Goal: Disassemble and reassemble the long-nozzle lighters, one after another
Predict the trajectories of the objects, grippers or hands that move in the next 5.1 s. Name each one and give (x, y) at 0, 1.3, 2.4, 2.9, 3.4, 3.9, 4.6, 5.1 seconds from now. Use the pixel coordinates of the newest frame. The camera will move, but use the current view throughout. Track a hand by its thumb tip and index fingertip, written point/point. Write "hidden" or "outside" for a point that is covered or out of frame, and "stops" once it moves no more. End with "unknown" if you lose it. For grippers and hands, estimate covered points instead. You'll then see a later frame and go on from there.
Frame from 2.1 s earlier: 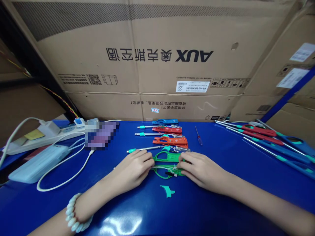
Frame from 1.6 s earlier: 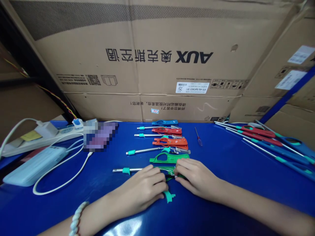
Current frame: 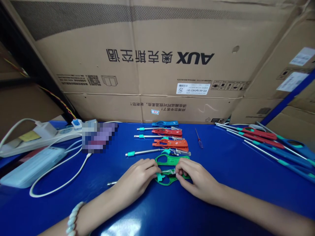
teal plastic trigger: (160, 177) (161, 176) (166, 173) (168, 174) stops
left hand: (157, 172)/(163, 175) (158, 173)/(163, 175) (165, 172)/(168, 172) (166, 171)/(170, 174) (163, 170)/(162, 173) (163, 170)/(160, 174) (167, 171)/(169, 173) (167, 171)/(169, 173)

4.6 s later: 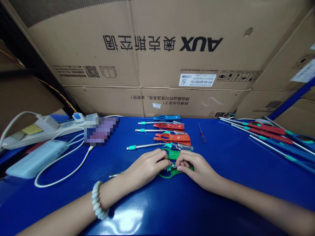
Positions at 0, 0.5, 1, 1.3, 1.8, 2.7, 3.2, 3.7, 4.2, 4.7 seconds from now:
left hand: (168, 165)/(170, 167) (168, 165)/(170, 167) (168, 166)/(170, 167) (164, 165)/(172, 167) (164, 164)/(170, 167) (166, 164)/(170, 169) (164, 166)/(168, 173) (169, 171)/(167, 176) (168, 174)/(166, 176) (167, 177)/(164, 178)
right hand: (178, 166)/(179, 170) (178, 166)/(179, 169) (178, 166)/(179, 170) (178, 165)/(179, 169) (178, 166)/(179, 169) (178, 166)/(179, 170) (178, 167)/(182, 173) (178, 168)/(181, 172) (178, 172)/(179, 176) (180, 181)/(180, 182)

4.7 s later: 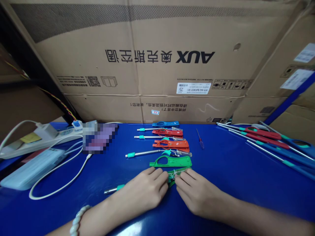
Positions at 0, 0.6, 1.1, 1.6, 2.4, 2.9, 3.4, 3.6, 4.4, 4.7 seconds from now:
green long-nozzle lighter body: (172, 178) (169, 177) (165, 175) stops
green handle cover half: (172, 161) (172, 161) (172, 161) (172, 161) (173, 161) (171, 159) (169, 157) (169, 157) (170, 154) (170, 152)
left hand: (166, 185)/(163, 187) (164, 182)/(164, 182) (151, 166)/(155, 169) (154, 171)/(151, 177) (154, 165)/(155, 164) (151, 160)/(151, 162) (150, 157)/(149, 159) (149, 157)/(149, 159) (133, 138)/(130, 129) (138, 137)/(138, 130)
right hand: (179, 189)/(180, 191) (179, 181)/(176, 183) (179, 181)/(177, 184) (188, 153)/(186, 157) (189, 164)/(184, 156) (185, 163)/(183, 156) (185, 157)/(181, 155) (185, 157)/(181, 157) (191, 152)/(185, 154) (191, 151)/(188, 154)

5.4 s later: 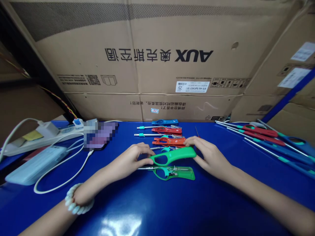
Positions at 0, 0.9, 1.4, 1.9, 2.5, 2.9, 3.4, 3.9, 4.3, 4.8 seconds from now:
green long-nozzle lighter body: (165, 172) (165, 172) (163, 173) (163, 173) (163, 173) (162, 171) (162, 167) (163, 167) (167, 173) (172, 157)
green handle cover half: (174, 155) (174, 165) (176, 171) (175, 171) (176, 171) (174, 168) (173, 164) (172, 165) (173, 171) (179, 157)
left hand: (156, 160)/(157, 160) (154, 166)/(152, 165) (156, 169)/(152, 169) (156, 170)/(152, 169) (154, 171)/(153, 169) (155, 170)/(155, 167) (154, 164)/(156, 164) (159, 165)/(161, 164) (165, 171)/(165, 170) (145, 158)/(144, 151)
right hand: (193, 151)/(186, 149) (186, 173)/(181, 162) (188, 179)/(186, 171) (187, 183)/(186, 171) (181, 182)/(184, 172) (182, 176)/(183, 168) (182, 168)/(180, 166) (178, 168)/(178, 166) (176, 169)/(179, 174) (182, 158)/(186, 162)

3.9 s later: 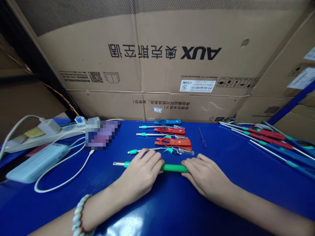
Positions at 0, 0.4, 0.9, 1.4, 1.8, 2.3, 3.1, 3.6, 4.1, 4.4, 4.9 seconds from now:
green long-nozzle lighter body: (166, 168) (170, 175) (175, 158) (168, 175) (170, 178) (168, 171) (167, 173) (163, 173) (159, 177) stops
green handle cover half: (176, 167) (176, 173) (183, 159) (176, 174) (175, 177) (174, 170) (178, 172) (180, 171) (178, 174) stops
left hand: (162, 167)/(164, 166) (168, 173)/(168, 171) (147, 159)/(147, 152) (162, 175)/(159, 178) (163, 177)/(161, 178) (162, 172)/(160, 173) (165, 177)/(175, 170) (172, 186)/(186, 174) (172, 184)/(183, 180) (171, 185)/(185, 179) (172, 186)/(186, 180)
right hand: (182, 171)/(182, 168) (180, 172)/(182, 176) (186, 160)/(190, 164) (186, 171)/(182, 175) (187, 174)/(182, 178) (178, 173)/(181, 175) (185, 167)/(181, 163) (191, 158)/(191, 161) (185, 161)/(186, 165) (185, 165)/(185, 169) (184, 169)/(185, 173)

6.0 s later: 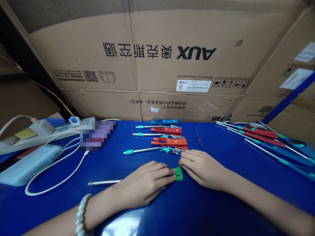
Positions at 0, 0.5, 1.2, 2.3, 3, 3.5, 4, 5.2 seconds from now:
small purple-handled screwdriver: (199, 139) (199, 139) (204, 129) (193, 151) (180, 152) stops
right hand: (183, 166)/(182, 169) (187, 173)/(184, 177) (203, 130)/(202, 130) (193, 151)/(189, 147) (182, 154)/(173, 146) (184, 152)/(174, 151) (181, 157)/(173, 149) (181, 158)/(172, 150)

